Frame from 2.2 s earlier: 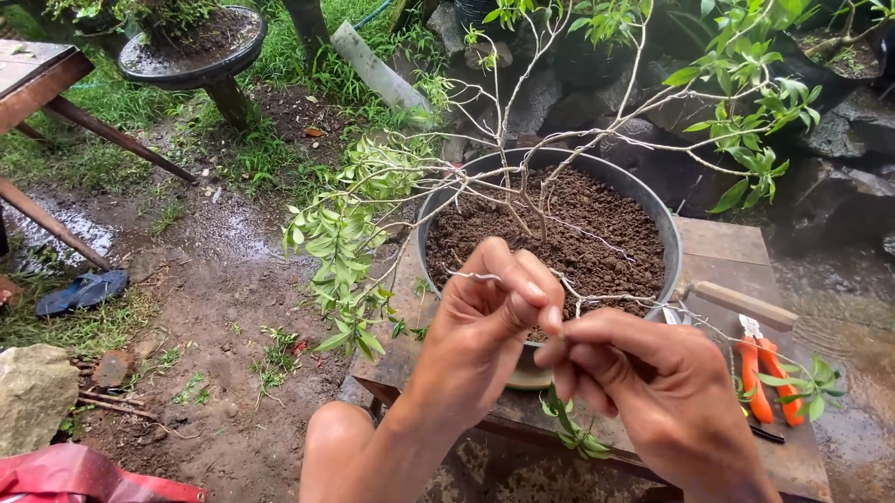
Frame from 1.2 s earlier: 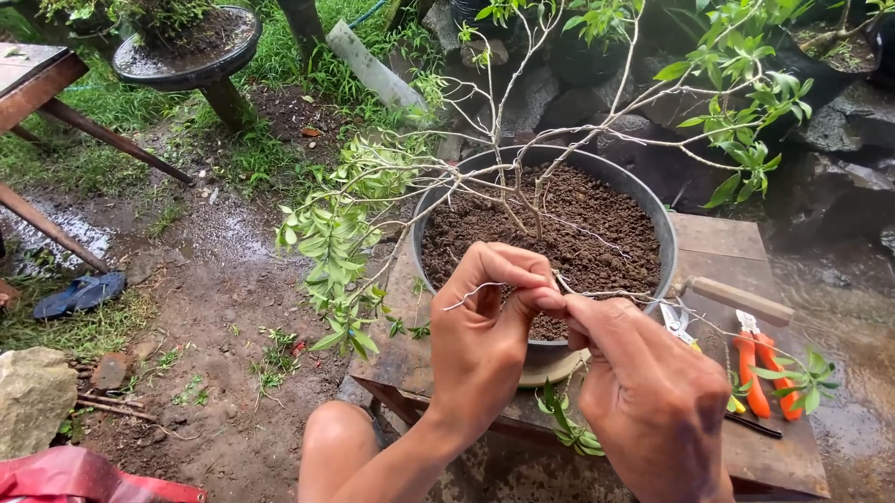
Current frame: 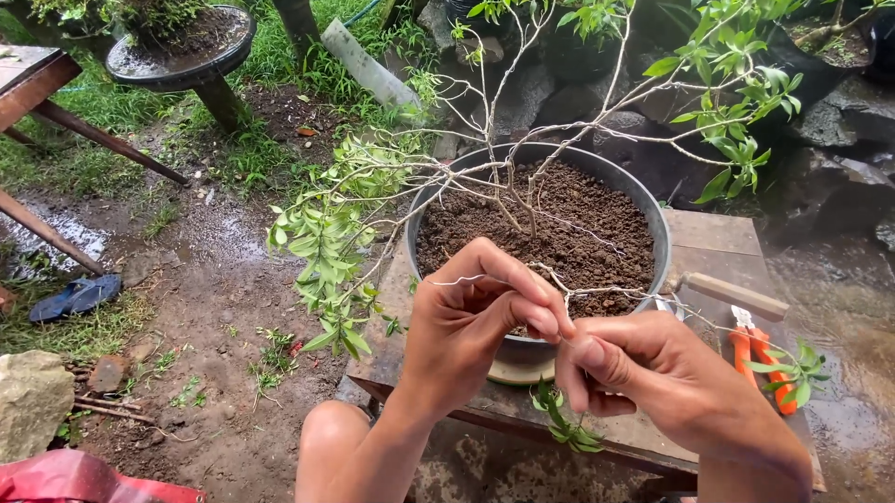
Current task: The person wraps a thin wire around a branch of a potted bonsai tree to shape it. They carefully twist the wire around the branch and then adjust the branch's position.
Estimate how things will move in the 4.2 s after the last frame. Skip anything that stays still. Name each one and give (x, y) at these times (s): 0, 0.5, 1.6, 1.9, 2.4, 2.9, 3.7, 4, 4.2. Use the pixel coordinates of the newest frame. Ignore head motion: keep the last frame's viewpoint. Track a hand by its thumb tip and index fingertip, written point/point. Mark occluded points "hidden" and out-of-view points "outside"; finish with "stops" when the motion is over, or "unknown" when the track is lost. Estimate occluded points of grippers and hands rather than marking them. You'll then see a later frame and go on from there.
thin silver wire: (489, 278) (499, 297) (489, 310) (503, 288) (499, 305) (522, 285) (478, 268) (504, 261) (502, 269)
left hand: (545, 294)/(536, 300) (554, 315)/(558, 347) (545, 304)/(546, 314) (538, 299)/(550, 289) (548, 302)/(559, 320) (546, 298)/(554, 292) (517, 293)/(525, 308) (539, 283)/(546, 266) (535, 280)/(540, 259)
right hand: (581, 349)/(581, 412) (573, 346)/(585, 400) (587, 321)/(556, 310) (591, 336)/(553, 318) (570, 339)/(540, 325) (584, 317)/(554, 299) (586, 333)/(544, 346) (584, 312)/(554, 316) (598, 320)/(554, 312)

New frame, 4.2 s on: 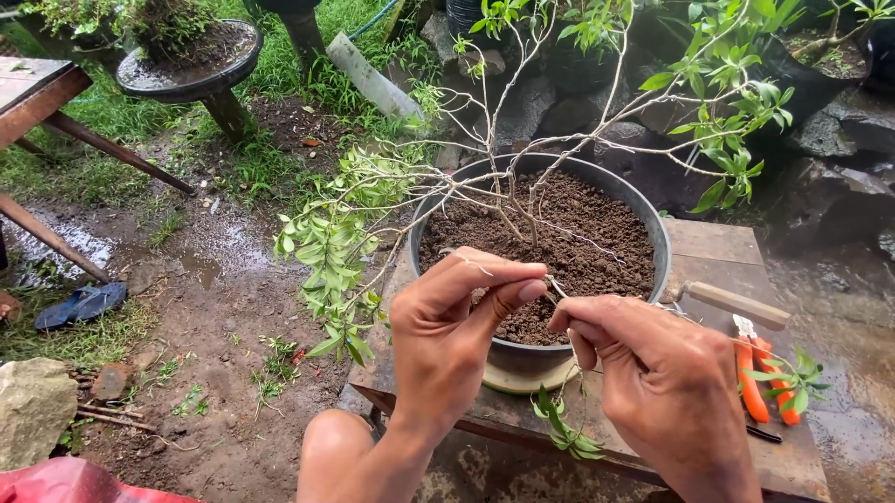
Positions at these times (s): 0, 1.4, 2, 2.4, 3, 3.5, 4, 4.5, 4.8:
thin silver wire: (503, 277) (506, 277) (506, 289) (506, 289) (519, 295) (512, 284) (515, 281) (518, 278) (532, 297)
left hand: (536, 287)/(541, 267) (494, 267)/(514, 252) (481, 273)/(503, 273) (482, 276)/(502, 268) (490, 285)/(497, 269) (481, 280)/(488, 266) (487, 278)/(493, 264) (488, 280)/(505, 261) (486, 277)/(517, 280)
right hand: (599, 327)/(555, 319) (620, 358)/(564, 326) (617, 350)/(563, 332) (613, 350)/(564, 331) (637, 341)/(574, 339) (636, 331)/(580, 332) (620, 328)/(579, 333) (613, 330)/(580, 333) (624, 327)/(579, 319)

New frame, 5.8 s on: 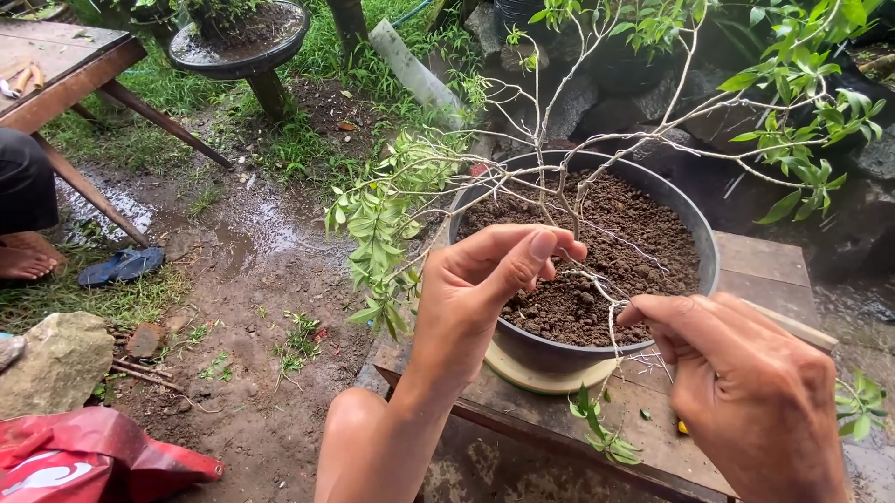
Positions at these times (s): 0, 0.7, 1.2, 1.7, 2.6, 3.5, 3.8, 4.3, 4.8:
thin silver wire: (579, 265) (591, 280) (608, 285) (606, 288) (563, 284) (569, 385) (533, 351) (507, 327) (552, 299)
left hand: (540, 243)/(570, 249) (568, 268)/(582, 247) (604, 294)/(610, 263) (600, 292)/(608, 274) (570, 293)/(590, 295) (565, 379)/(605, 371) (567, 320)/(581, 350) (557, 306)/(556, 336) (560, 296)/(601, 313)
right hand: (665, 320)/(627, 313) (651, 323)/(622, 312) (646, 326)/(617, 310) (656, 346)/(609, 310) (631, 323)/(602, 314) (646, 322)/(600, 325) (648, 326)/(613, 325) (629, 343)/(594, 355) (645, 319)/(606, 320)

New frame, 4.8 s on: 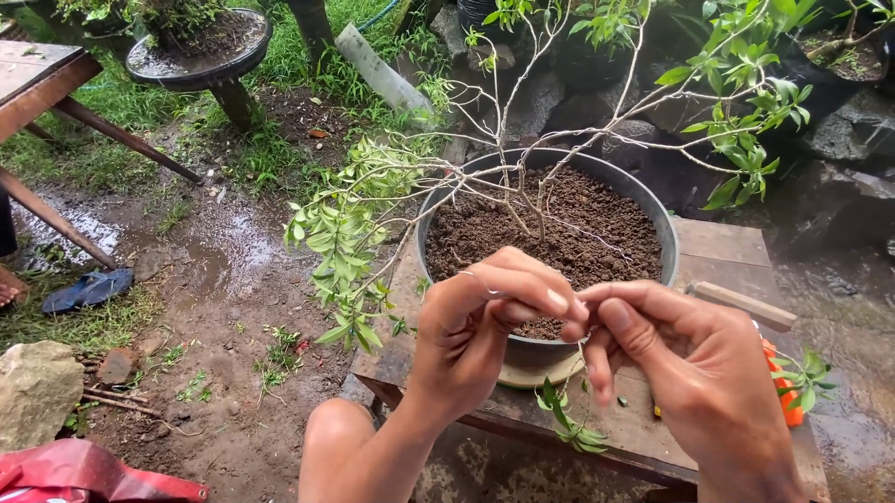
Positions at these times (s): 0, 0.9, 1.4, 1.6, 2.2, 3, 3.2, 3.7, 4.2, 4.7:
thin silver wire: (510, 298) (529, 289) (498, 280) (489, 287) (490, 287) (500, 278) (494, 270) (502, 285) (505, 287) (516, 276)
left hand: (511, 295)/(552, 309) (470, 276)/(511, 283) (474, 262)/(505, 274) (470, 257)/(498, 274) (479, 263)/(506, 281) (486, 274)/(518, 267) (493, 269)/(523, 260) (520, 289)/(545, 274) (493, 275)/(520, 276) (500, 264)/(524, 249)
right hand: (603, 310)/(568, 314) (574, 297)/(554, 281) (577, 295)/(539, 285) (581, 306)/(535, 298) (575, 310)/(532, 308) (573, 295)/(540, 284) (598, 288)/(550, 281) (614, 293)/(574, 286) (580, 316)/(557, 314) (599, 309)/(560, 304)

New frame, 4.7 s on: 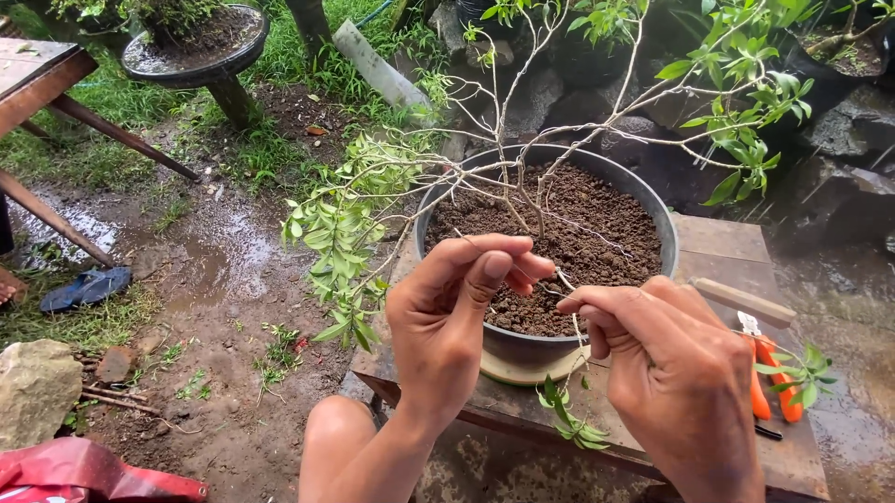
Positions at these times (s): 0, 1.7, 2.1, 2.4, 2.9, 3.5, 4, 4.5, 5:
thin silver wire: (517, 272) (685, 304) (766, 249) (817, 214) (717, 217) (660, 255) (651, 257) (636, 271) (620, 285)
cream round turntable: (534, 367) (534, 367) (534, 367) (539, 375) (532, 376) (527, 373) (522, 371) (536, 376) (568, 366)
left hand: (502, 260)/(526, 245) (577, 331)/(590, 307) (509, 330)/(553, 334) (546, 363)/(548, 346) (519, 348)/(519, 340) (451, 304)/(475, 281) (452, 300)/(457, 298) (539, 339)/(536, 334) (551, 331)/(561, 327)
right hand: (601, 306)/(562, 301) (780, 337)/(723, 320) unknown

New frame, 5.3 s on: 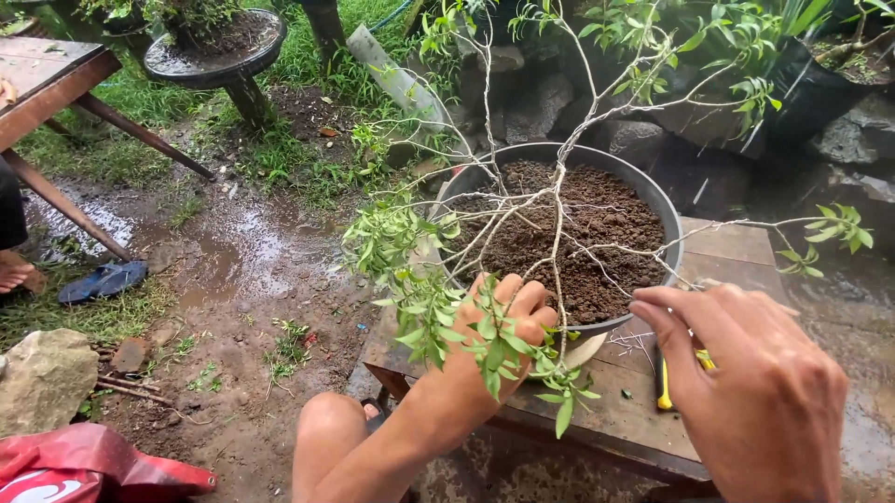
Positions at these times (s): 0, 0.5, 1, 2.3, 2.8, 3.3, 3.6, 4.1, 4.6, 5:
thin silver wire: (615, 284) (587, 236) (596, 232) (595, 218) (591, 218) (596, 213) (599, 207) (591, 196) (596, 196) (599, 205)
cream round turntable: (579, 351) (521, 333) (463, 315) hidden hidden hidden hidden (588, 336) stops
left hand: (524, 318)/(531, 338) (592, 339)/(592, 326) (574, 314)/(534, 340) (567, 210)/(565, 170) (570, 206)/(568, 175) (568, 202)/(567, 179) (568, 198)/(570, 177) (574, 200)/(562, 175) (572, 200)/(558, 151) (574, 200)/(562, 169)
right hand: (636, 311)/(644, 295) (620, 278)/(622, 269) (623, 266)/(628, 257) (621, 239)/(625, 248) (619, 240)/(618, 236) (642, 221)/(633, 220) (649, 212)/(637, 213) (623, 213)/(613, 199) (641, 203)/(633, 207) (652, 224)/(635, 199)

